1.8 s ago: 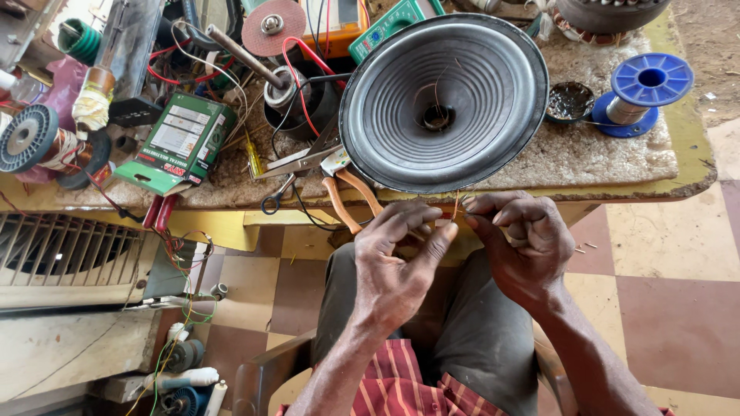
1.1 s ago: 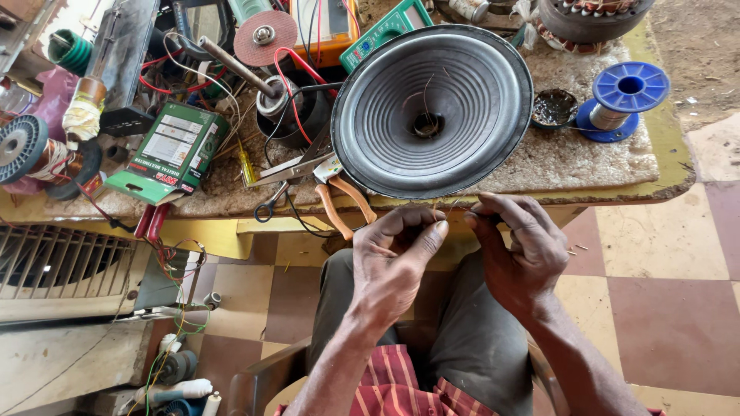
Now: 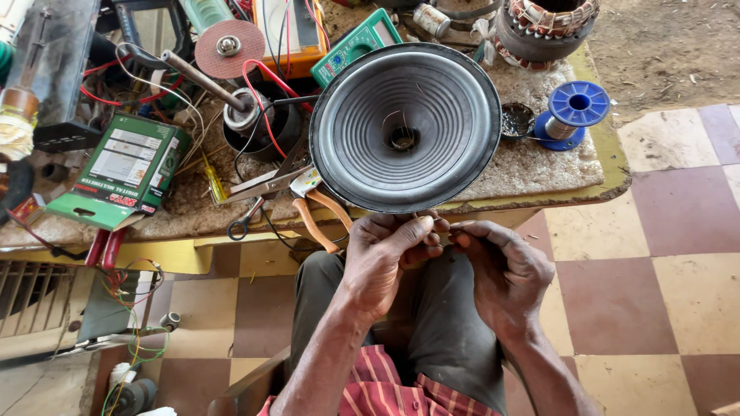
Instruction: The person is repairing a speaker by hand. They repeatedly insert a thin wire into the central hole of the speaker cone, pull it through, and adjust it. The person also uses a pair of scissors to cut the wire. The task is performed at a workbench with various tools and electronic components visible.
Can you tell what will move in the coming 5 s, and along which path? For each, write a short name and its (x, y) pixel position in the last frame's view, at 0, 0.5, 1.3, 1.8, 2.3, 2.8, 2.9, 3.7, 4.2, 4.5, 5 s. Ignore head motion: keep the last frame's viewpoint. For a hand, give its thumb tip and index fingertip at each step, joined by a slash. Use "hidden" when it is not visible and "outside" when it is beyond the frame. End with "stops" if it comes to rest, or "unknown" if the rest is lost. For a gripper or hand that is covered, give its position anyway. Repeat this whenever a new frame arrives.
thin copper wire: (443, 226) (439, 227) (428, 231) (433, 232) (437, 226) stops
right hand: (464, 237)/(469, 225) (450, 235)/(455, 228) (439, 238)/(435, 234) (440, 237)/(445, 234) (449, 239)/(462, 227) (439, 239)/(457, 216) (444, 238)/(455, 219) (443, 237)/(444, 234) (437, 246)/(448, 219) (445, 238)/(445, 230) (438, 247)/(455, 220)

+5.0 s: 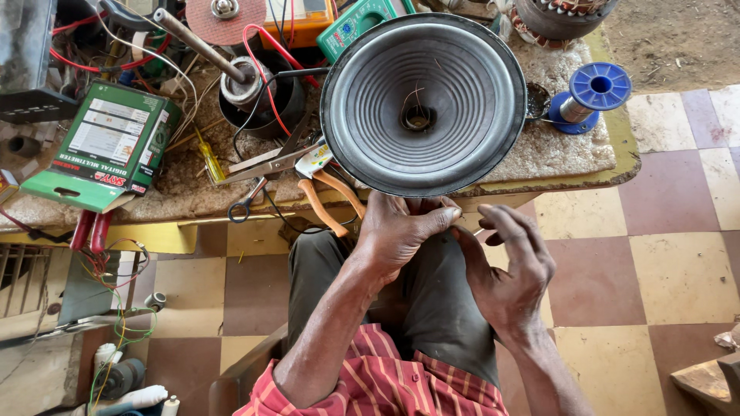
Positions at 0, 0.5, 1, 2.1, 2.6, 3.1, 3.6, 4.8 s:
thin copper wire: (469, 216) (464, 213) (464, 216) (460, 215) (451, 213) (446, 206) (458, 205) (459, 206)
left hand: (457, 212)/(452, 192) (456, 213)/(454, 203) (457, 216)/(454, 201) (448, 204)/(443, 215) (440, 200)/(436, 208) (433, 200)/(428, 206) (439, 199)/(435, 204) (453, 213)/(439, 194)
right hand: (464, 233)/(485, 207) (491, 219)/(467, 226) (466, 229)/(467, 219) (474, 228)/(480, 217) (446, 236)/(458, 204) (452, 217)/(457, 203) (477, 212)/(481, 197) (477, 210)/(473, 199)

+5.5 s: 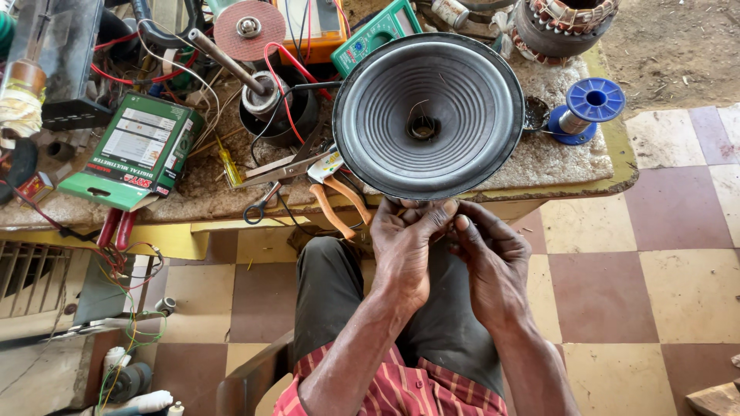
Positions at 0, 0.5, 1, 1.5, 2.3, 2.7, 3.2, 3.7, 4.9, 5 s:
left hand: (450, 203)/(420, 194) (443, 205)/(423, 193) (446, 204)/(425, 193) (445, 208)/(428, 200) (444, 207)/(439, 207) (444, 208)/(441, 208) (405, 172)/(407, 154) (423, 114)/(430, 108) (394, 42)/(388, 40) (394, 33)/(391, 32)
right hand: (463, 223)/(458, 204) (459, 215)/(460, 196) (461, 214)/(467, 202) (458, 215)/(460, 200) (462, 216)/(463, 198) (466, 212)/(460, 203) (465, 202)/(459, 200) (489, 196)/(478, 189) (484, 183)/(480, 172) (482, 180)/(478, 171)

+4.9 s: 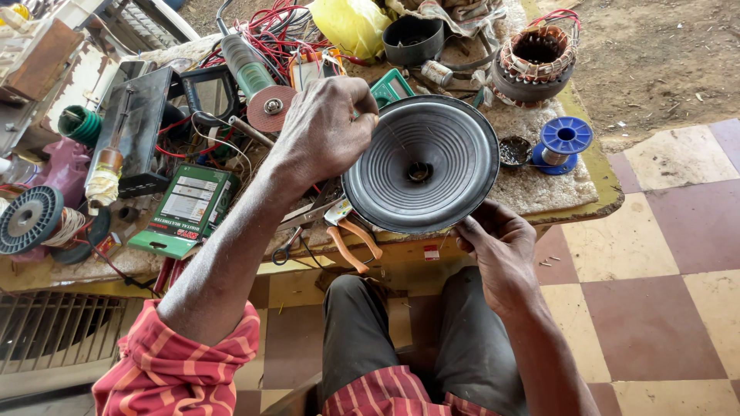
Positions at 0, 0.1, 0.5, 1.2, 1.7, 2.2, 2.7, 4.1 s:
left hand: (370, 118)/(367, 116) (369, 113)/(368, 111) (390, 97)/(387, 102) (407, 171)/(411, 170) (415, 179)/(413, 175) (410, 168)/(410, 175) (406, 182)/(412, 184) (356, 254)/(355, 247)
right hand: (460, 215)/(457, 206) (459, 212)/(457, 205) (460, 216)/(472, 203) (442, 217)/(472, 210) (448, 213)/(470, 207) (444, 213)/(467, 207) (445, 213)/(467, 206) (436, 217)/(462, 218)

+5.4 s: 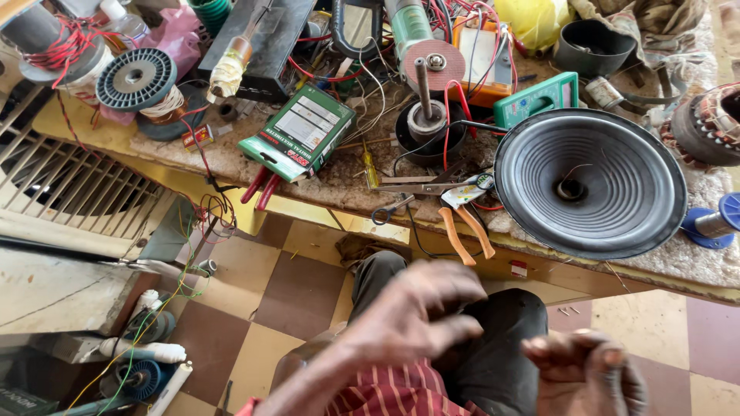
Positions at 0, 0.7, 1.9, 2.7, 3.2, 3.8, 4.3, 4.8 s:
blue-handled scissors: (414, 196) (443, 178) (459, 336) (468, 321) (616, 169) (601, 119) (598, 123) (590, 128)
left hand: (472, 329)/(478, 300) (406, 201)/(398, 194) (436, 325)/(474, 333) (556, 345)/(557, 261) outside (687, 90)/(700, 7) (678, 92)/(686, 16) (667, 96)/(659, 37)
right hand: (612, 355)/(576, 345) (591, 397)/(561, 406) (482, 401)/(486, 382) (513, 401)/(509, 385) (709, 284)/(705, 255) (702, 231)/(673, 219) (677, 228)/(668, 221) (678, 226)/(671, 218)

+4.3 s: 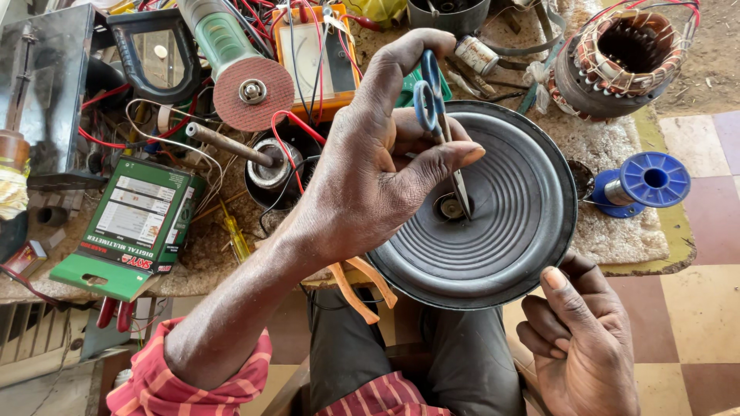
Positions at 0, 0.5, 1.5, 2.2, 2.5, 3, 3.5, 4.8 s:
blue-handled scissors: (445, 141) (441, 149) (430, 144) (425, 150) (424, 156) (442, 148) (435, 184) (260, 291)
left hand: (475, 153)/(445, 33) (466, 156)/(425, 71) (455, 161)/(451, 136) (456, 156)/(455, 126) (440, 182)/(455, 156) (491, 168)/(456, 166) (473, 206)/(466, 192) (235, 303)/(248, 279)
right hand: (557, 276)/(550, 258) (555, 278)/(550, 258) (553, 280)/(550, 258) (554, 282)/(549, 260) (554, 281)/(549, 260) (555, 283)/(551, 262) (560, 294)/(551, 271) outside

